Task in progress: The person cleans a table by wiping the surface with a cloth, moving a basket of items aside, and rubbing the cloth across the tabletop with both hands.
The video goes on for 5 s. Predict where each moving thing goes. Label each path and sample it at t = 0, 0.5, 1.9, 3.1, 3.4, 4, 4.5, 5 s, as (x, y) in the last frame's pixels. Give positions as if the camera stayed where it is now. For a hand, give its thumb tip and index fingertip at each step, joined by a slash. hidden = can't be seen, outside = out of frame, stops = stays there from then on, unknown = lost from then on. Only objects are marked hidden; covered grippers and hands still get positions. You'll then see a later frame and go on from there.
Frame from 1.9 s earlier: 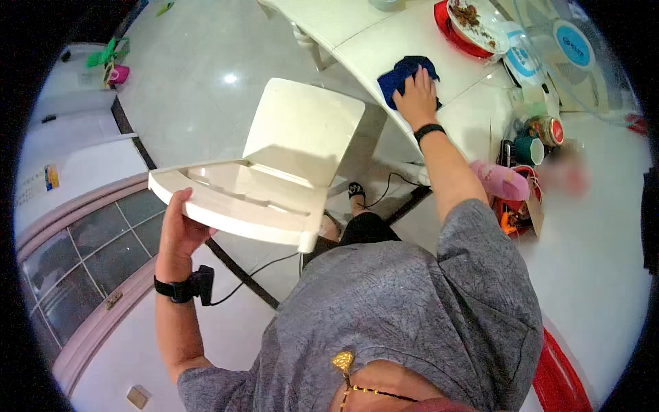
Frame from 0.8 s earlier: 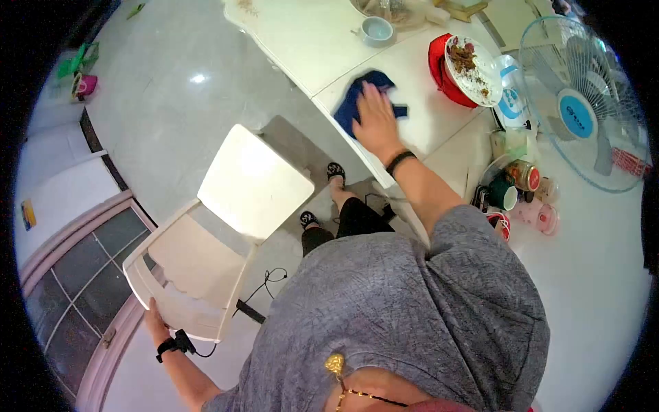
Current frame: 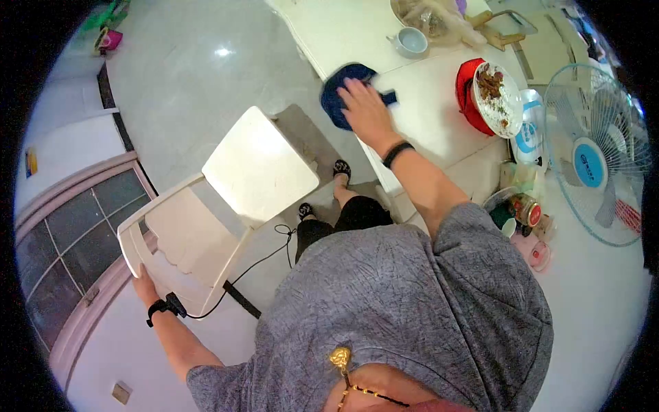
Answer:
dark blue cloth: (350, 94) (368, 93) (373, 101) outside outside (354, 24) (319, 6) (411, 130)
cream dining chair: (222, 208) (219, 207) (212, 190) (217, 79) (217, 79) (217, 79) hidden hidden
left hand: (140, 261)/(141, 273) (139, 261)/(140, 270) (141, 260)/(143, 274) (154, 201)/(157, 216) (159, 190)/(162, 203) (163, 162)/(165, 173) (191, 86)/(192, 93) (278, 60)/(279, 61)
right hand: (345, 110)/(341, 89) (356, 110)/(366, 83) (355, 123)/(366, 93) (273, 7)/outside outside (339, 30)/(361, 17) (302, 23)/(312, 2) (395, 139)/(417, 127)

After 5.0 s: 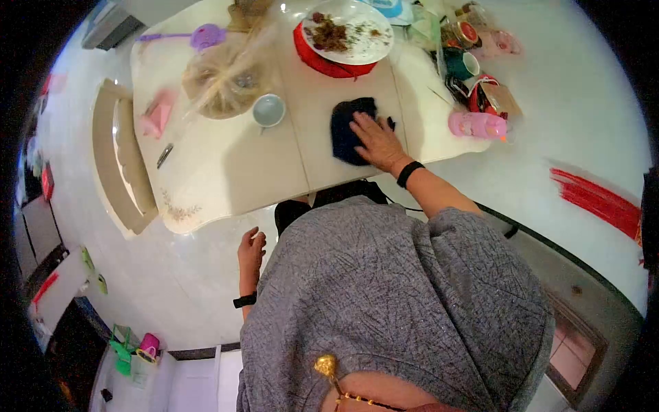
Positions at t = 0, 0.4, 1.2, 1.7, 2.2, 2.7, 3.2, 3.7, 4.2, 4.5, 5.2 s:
dark blue cloth: (355, 129) (421, 137) (430, 147) (463, 146) (441, 122) (460, 146) (481, 148) (481, 157) (489, 160) (483, 152) (495, 134)
red basket of odds and ends: (490, 100) (490, 100) (490, 100) (490, 100) (490, 100) (490, 100) (490, 100) (491, 102) (478, 106) (472, 114) (461, 115)
pink water bottle: (477, 126) (477, 126) (477, 126) (476, 121) (453, 92) (447, 82) stops
left hand: (261, 233)/(256, 227) (284, 221)/(277, 215) (346, 200)/(340, 195) (346, 201)/(337, 194) (341, 192)/(332, 186) (357, 179)/(349, 174) (461, 142)/(449, 137) (491, 119)/(480, 123) (469, 120)/(464, 119) (463, 128)/(456, 125) (451, 130)/(444, 125)
right hand: (359, 146)/(354, 123) (416, 144)/(425, 125) (433, 161)/(428, 147) (465, 144)/(463, 135) (438, 131)/(433, 117) (462, 155)/(457, 144) (485, 146)/(484, 134) (482, 155)/(480, 137) (494, 156)/(497, 139) (484, 141)/(487, 125) (488, 149)/(492, 134)

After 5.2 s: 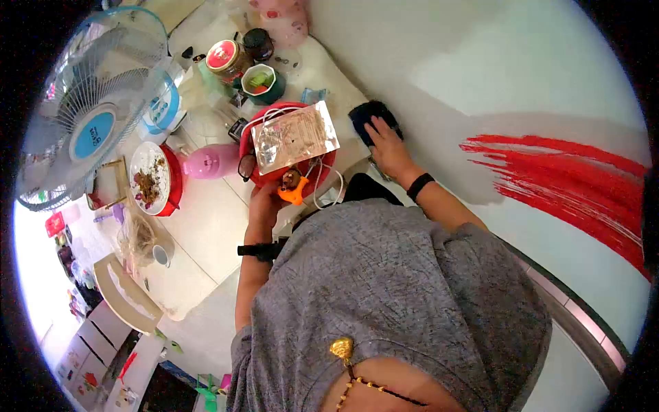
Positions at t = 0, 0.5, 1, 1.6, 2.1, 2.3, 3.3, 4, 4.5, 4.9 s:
dark blue cloth: (373, 121) (328, 80) (316, 62) (353, 99) (319, 64) (366, 119) (311, 64) (302, 71) (348, 93) (397, 172)
right hand: (375, 146)/(365, 125) (327, 98)/(314, 86) (316, 75)/(304, 63) (356, 112)/(342, 96) (329, 77)/(318, 65) (371, 138)/(357, 122) (313, 79)/(299, 74) (300, 81)/(285, 76) (352, 98)/(341, 91) (404, 168)/(392, 161)

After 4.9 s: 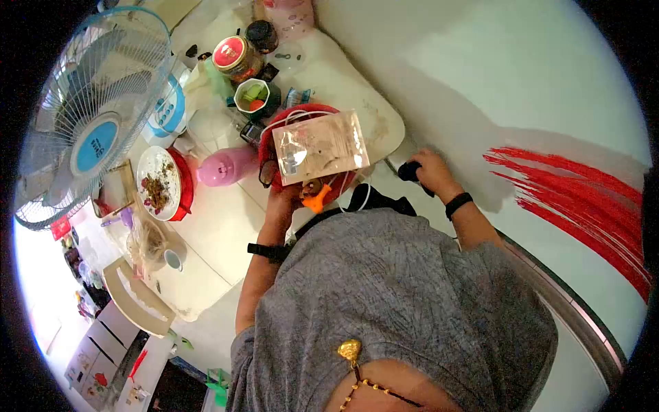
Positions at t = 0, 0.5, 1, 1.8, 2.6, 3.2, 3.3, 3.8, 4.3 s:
dark blue cloth: (414, 173) (403, 174) (363, 181) (336, 165) (343, 162) (327, 206) (304, 197) (238, 225) (219, 265)
red basket of odds and ends: (312, 153) (356, 115) (351, 100) stops
left hand: (300, 184)/(297, 170) (340, 145)/(338, 131) (330, 153)/(329, 147) (311, 173)/(307, 167) (300, 172)/(286, 159) (297, 195)/(295, 185) (288, 216)/(287, 208) (251, 265)/(251, 259) (239, 282)/(241, 279)
right hand: (420, 169)/(408, 162) (412, 176)/(406, 162) (376, 191)/(363, 172) (346, 177)/(332, 163) (353, 171)/(340, 155) (341, 210)/(328, 193) (321, 209)/(305, 190) (255, 229)/(237, 229) (231, 261)/(217, 266)

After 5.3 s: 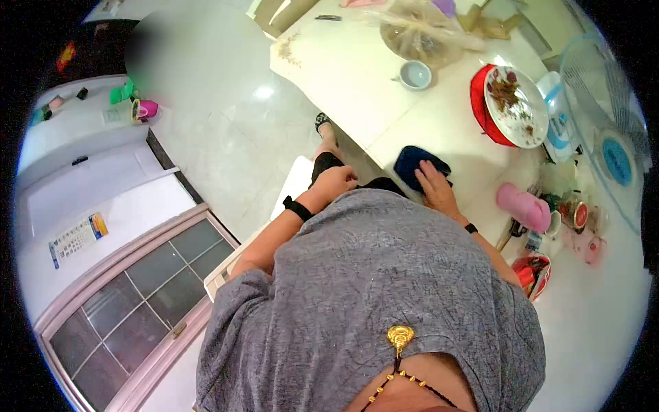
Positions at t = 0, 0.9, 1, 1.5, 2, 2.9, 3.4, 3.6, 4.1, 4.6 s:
dark blue cloth: (419, 167) (292, 75) (318, 95) (273, 62) (315, 67) (321, 17) (337, 86) (341, 65) (325, 42) (297, 39)
left hand: (355, 182)/(353, 180) (253, 121)/(256, 120) (257, 118)/(259, 117) (269, 135)/(270, 133) (266, 132)/(267, 132) (249, 131)/(250, 131) (259, 131)/(258, 131) (258, 134)/(257, 137) (258, 133)/(258, 134) (252, 159)/(252, 160)
right hand: (425, 190)/(419, 168) (300, 90)/(285, 79) (326, 111)/(312, 97) (279, 71)/(269, 66) (327, 78)/(313, 67) (320, 27)/(321, 16) (347, 102)/(333, 86) (352, 81)/(340, 63) (330, 55)/(326, 43) (304, 48)/(295, 38)

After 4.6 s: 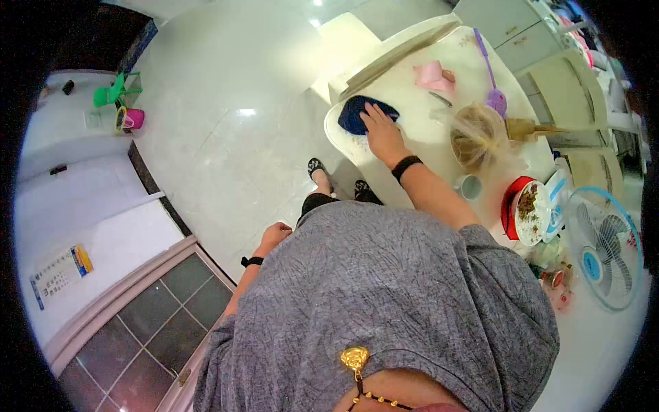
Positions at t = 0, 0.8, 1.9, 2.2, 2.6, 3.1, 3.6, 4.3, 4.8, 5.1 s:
dark blue cloth: (364, 114) (361, 140) (359, 118) (359, 105) (397, 161) (394, 80) (395, 152) (396, 131) (438, 162) (451, 175)
left hand: (290, 231)/(286, 230) (373, 192)/(383, 147) (371, 160)/(389, 124) (374, 147)/(389, 111) (391, 208)/(420, 182) (394, 116)/(415, 85) (391, 194)/(416, 161) (387, 170)/(412, 140) (425, 198)/(450, 177) (443, 208)/(466, 190)
right hand: (371, 128)/(363, 113) (361, 159)/(357, 139) (356, 146)/(353, 117) (358, 130)/(357, 101) (390, 184)/(394, 159) (389, 104)/(395, 83) (391, 179)/(394, 153) (390, 156)/(391, 132) (424, 185)/(435, 162) (439, 198)/(452, 176)

